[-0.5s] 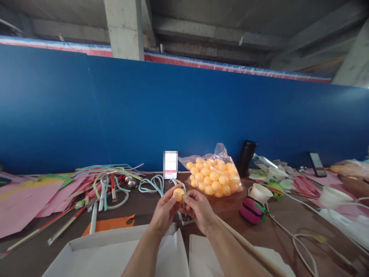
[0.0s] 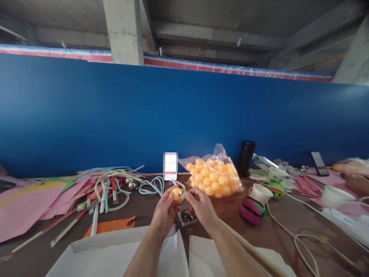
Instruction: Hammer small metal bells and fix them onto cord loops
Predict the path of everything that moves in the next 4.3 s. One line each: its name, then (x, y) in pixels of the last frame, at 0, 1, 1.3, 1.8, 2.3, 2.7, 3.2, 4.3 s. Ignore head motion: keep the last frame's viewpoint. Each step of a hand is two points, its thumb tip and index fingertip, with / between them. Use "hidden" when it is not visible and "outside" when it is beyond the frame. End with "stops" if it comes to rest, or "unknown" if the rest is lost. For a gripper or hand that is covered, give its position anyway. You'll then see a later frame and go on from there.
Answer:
wooden-handled hammer: (238, 236) (238, 236) (210, 209) (211, 189) (193, 198) (195, 196) (191, 197) (191, 197)
right hand: (186, 192)/(188, 198) (208, 208)/(209, 205) (218, 216)/(215, 211) (211, 198)/(207, 191) (199, 208)/(193, 196) stops

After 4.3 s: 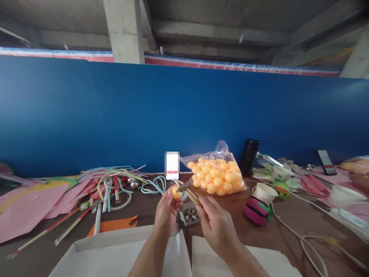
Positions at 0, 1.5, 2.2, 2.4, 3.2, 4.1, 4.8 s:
wooden-handled hammer: (193, 198) (191, 200) (191, 200) (191, 200) (190, 201) (238, 223) (238, 235)
right hand: (203, 208)/(196, 194) (200, 208)/(195, 195) (200, 209)/(194, 196) (200, 209)/(194, 196) (199, 209)/(194, 196) (216, 204)/(210, 197) (198, 209)/(195, 210)

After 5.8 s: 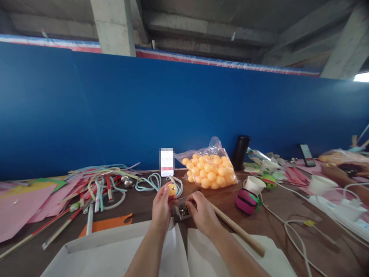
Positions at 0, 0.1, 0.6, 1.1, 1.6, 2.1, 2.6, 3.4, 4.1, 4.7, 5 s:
orange ping-pong ball: (172, 189) (172, 189) (181, 191) (184, 194) stops
small silver metal stud: (174, 189) (173, 189) (182, 191) hidden hidden hidden hidden hidden hidden hidden hidden
left hand: (168, 187)/(170, 182) (168, 187)/(170, 182) (177, 191)/(181, 183) (181, 194)/(185, 185) (182, 194)/(186, 186) (185, 196)/(186, 185) (186, 196)/(187, 187) (186, 197)/(187, 187) (188, 197)/(187, 188) (189, 198)/(189, 188) (186, 195)/(187, 186)
right hand: (189, 201)/(188, 204) (188, 199)/(187, 202) (191, 194)/(189, 194) (190, 195)/(189, 196) (192, 195)/(192, 197) (193, 194)/(192, 196) (193, 195)/(192, 197) (192, 194)/(192, 197) (191, 195)/(193, 198) (191, 195)/(195, 198) (196, 190)/(194, 195)

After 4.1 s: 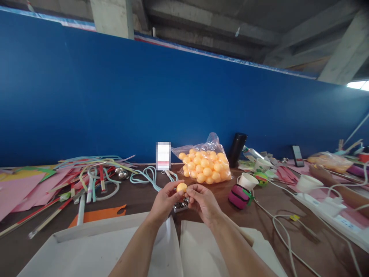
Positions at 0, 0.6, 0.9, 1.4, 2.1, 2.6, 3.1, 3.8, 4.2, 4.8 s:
orange ping-pong ball: (182, 189) (183, 190) (182, 188) (183, 190) (172, 183) (169, 181) (167, 181) stops
wooden-handled hammer: (227, 218) (227, 218) (227, 218) (227, 218) (201, 196) (196, 181) (188, 185) (186, 185) (185, 186) (182, 187)
small silver metal stud: (186, 195) (185, 191) (185, 190) (179, 186) (172, 181) (169, 180) hidden hidden hidden hidden
left hand: (184, 191)/(183, 181) (185, 191)/(185, 182) (182, 189)/(183, 180) (185, 191)/(186, 182) (168, 181)/(172, 182) (167, 180)/(168, 174) (166, 179)/(168, 176) stops
right hand: (188, 188)/(189, 191) (187, 189)/(191, 191) (193, 184)/(190, 189) (188, 188)/(190, 192) (209, 203)/(207, 200) (199, 191)/(196, 188) (195, 195)/(191, 197) (194, 195)/(190, 197) (192, 196)/(189, 197) (191, 196)/(187, 197)

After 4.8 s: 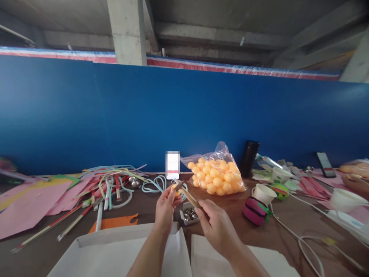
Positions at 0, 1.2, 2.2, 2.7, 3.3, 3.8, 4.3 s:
wooden-handled hammer: (191, 199) (192, 199) (193, 199) (198, 195) (213, 207) (246, 239) (246, 239)
right hand: (201, 208)/(196, 209) (200, 209)/(195, 205) (201, 208)/(196, 207) (206, 204)/(202, 201) (214, 211)/(215, 211) (198, 212)/(196, 212) (197, 219)/(194, 216)

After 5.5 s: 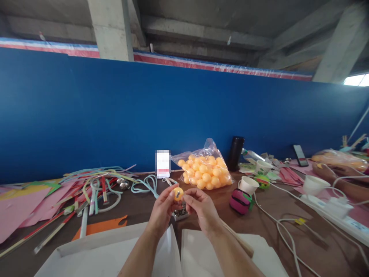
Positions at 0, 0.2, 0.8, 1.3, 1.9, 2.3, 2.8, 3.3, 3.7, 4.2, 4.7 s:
right hand: (186, 195)/(185, 196) (187, 195)/(186, 195) (186, 196)/(187, 198) (187, 196)/(189, 201) stops

